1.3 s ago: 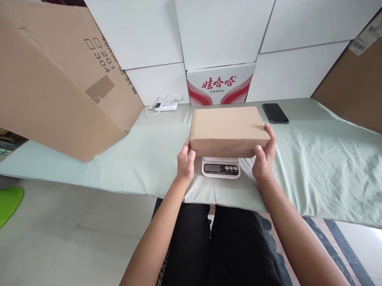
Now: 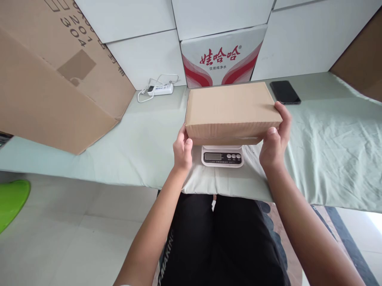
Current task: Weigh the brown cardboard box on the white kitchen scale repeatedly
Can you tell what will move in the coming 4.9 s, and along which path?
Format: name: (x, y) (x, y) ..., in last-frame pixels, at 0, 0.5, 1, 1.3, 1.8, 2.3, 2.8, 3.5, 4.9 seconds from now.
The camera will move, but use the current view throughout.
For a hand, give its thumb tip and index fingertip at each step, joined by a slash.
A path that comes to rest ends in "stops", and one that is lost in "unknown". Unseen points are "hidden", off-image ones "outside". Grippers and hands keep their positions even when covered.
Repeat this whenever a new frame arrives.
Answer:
small brown cardboard box: (232, 114) (225, 91) (223, 95) (227, 96) (226, 96) (227, 98) (227, 95) (231, 118) (234, 98)
left hand: (189, 138)/(192, 122) (192, 101)/(197, 97) (191, 103)/(196, 101) (194, 102)/(200, 101) stops
right hand: (269, 131)/(273, 104) (250, 92)/(255, 76) (243, 99)/(250, 84) (249, 99)/(258, 85) (247, 101)/(257, 86) (246, 103)/(258, 86) (245, 101)/(253, 84) (251, 137)/(274, 107) (271, 125)/(285, 86)

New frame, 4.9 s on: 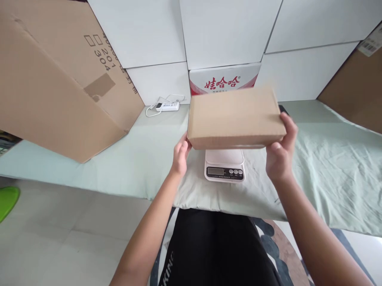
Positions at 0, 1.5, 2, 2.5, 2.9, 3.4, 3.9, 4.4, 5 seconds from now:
small brown cardboard box: (235, 119) (226, 116) (226, 110) (236, 128) (232, 134) stops
left hand: (184, 137)/(195, 128) (193, 120)/(193, 117) (193, 121)/(200, 116) (195, 150)/(202, 133) (191, 151)/(199, 137) (191, 151)/(199, 138) (192, 151)/(200, 138) (188, 150)/(196, 137) (189, 148)/(199, 138)
right hand: (268, 144)/(278, 112) (248, 122)/(257, 106) (242, 124)/(252, 104) (260, 146)/(272, 123) (264, 149)/(268, 128) (267, 148)/(270, 126) (272, 147)/(270, 128) stops

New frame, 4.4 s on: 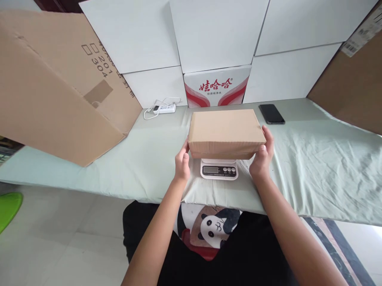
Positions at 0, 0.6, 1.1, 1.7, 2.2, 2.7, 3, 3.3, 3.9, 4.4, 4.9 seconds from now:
small brown cardboard box: (226, 134) (226, 134) (229, 99) (222, 115) (220, 118) (220, 118) (220, 117) (220, 118) (229, 117) (227, 133) (225, 132)
left hand: (184, 151)/(192, 138) (185, 149)/(195, 139) (182, 122)/(194, 111) (190, 122)/(199, 120) unknown
right hand: (261, 146)/(260, 127) (261, 146)/(260, 126) (255, 124)/(272, 94) (237, 121)/(246, 104) (235, 122)/(242, 108) (240, 121)/(241, 110) (243, 122)/(248, 109) (236, 127)/(240, 112) (249, 142)/(268, 112) (247, 150)/(260, 129) (252, 150)/(258, 131)

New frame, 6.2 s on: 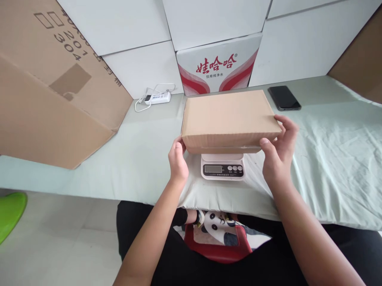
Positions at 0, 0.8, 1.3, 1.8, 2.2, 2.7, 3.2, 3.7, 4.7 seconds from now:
small brown cardboard box: (229, 122) (229, 122) (231, 122) (229, 85) (226, 101) (225, 104) (224, 103) (235, 102) (234, 125)
left hand: (177, 140)/(188, 137) (176, 141)/(186, 136) (180, 143)/(190, 134) (177, 107)/(189, 102) (188, 113)/(194, 111) (188, 112)/(196, 112) (189, 113)/(196, 111) (184, 140)/(191, 121) (186, 148)/(191, 136)
right hand: (259, 141)/(272, 117) (262, 140)/(271, 114) (259, 139)/(273, 110) (252, 104)/(268, 72) (246, 112)/(260, 88) (243, 112)/(255, 91) (242, 113)/(254, 93) (260, 134)/(287, 91) (277, 136)/(272, 118)

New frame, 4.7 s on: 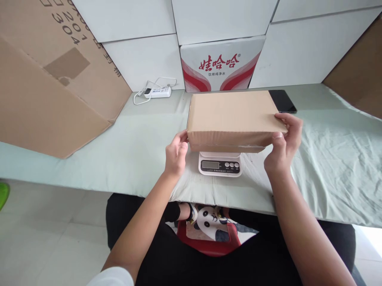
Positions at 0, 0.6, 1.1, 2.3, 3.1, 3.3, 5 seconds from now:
small brown cardboard box: (234, 122) (231, 122) (231, 121) (231, 120) (229, 118) (228, 119) (223, 104)
right hand: (275, 134)/(271, 117) (286, 136)/(286, 110) (282, 129)/(270, 110) (287, 129)/(271, 111) (287, 125)/(266, 112) (275, 127)/(263, 114) (243, 112)/(253, 96)

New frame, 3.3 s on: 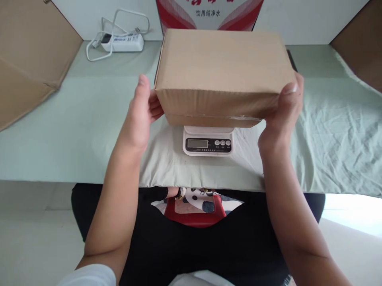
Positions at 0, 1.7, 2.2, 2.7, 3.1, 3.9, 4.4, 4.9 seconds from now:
small brown cardboard box: (223, 77) (216, 61) stops
right hand: (291, 87)/(273, 71) (241, 74)/(256, 51) (241, 73)/(257, 49) (243, 70)/(259, 46) (245, 73)/(260, 52) (242, 73)/(247, 59) stops

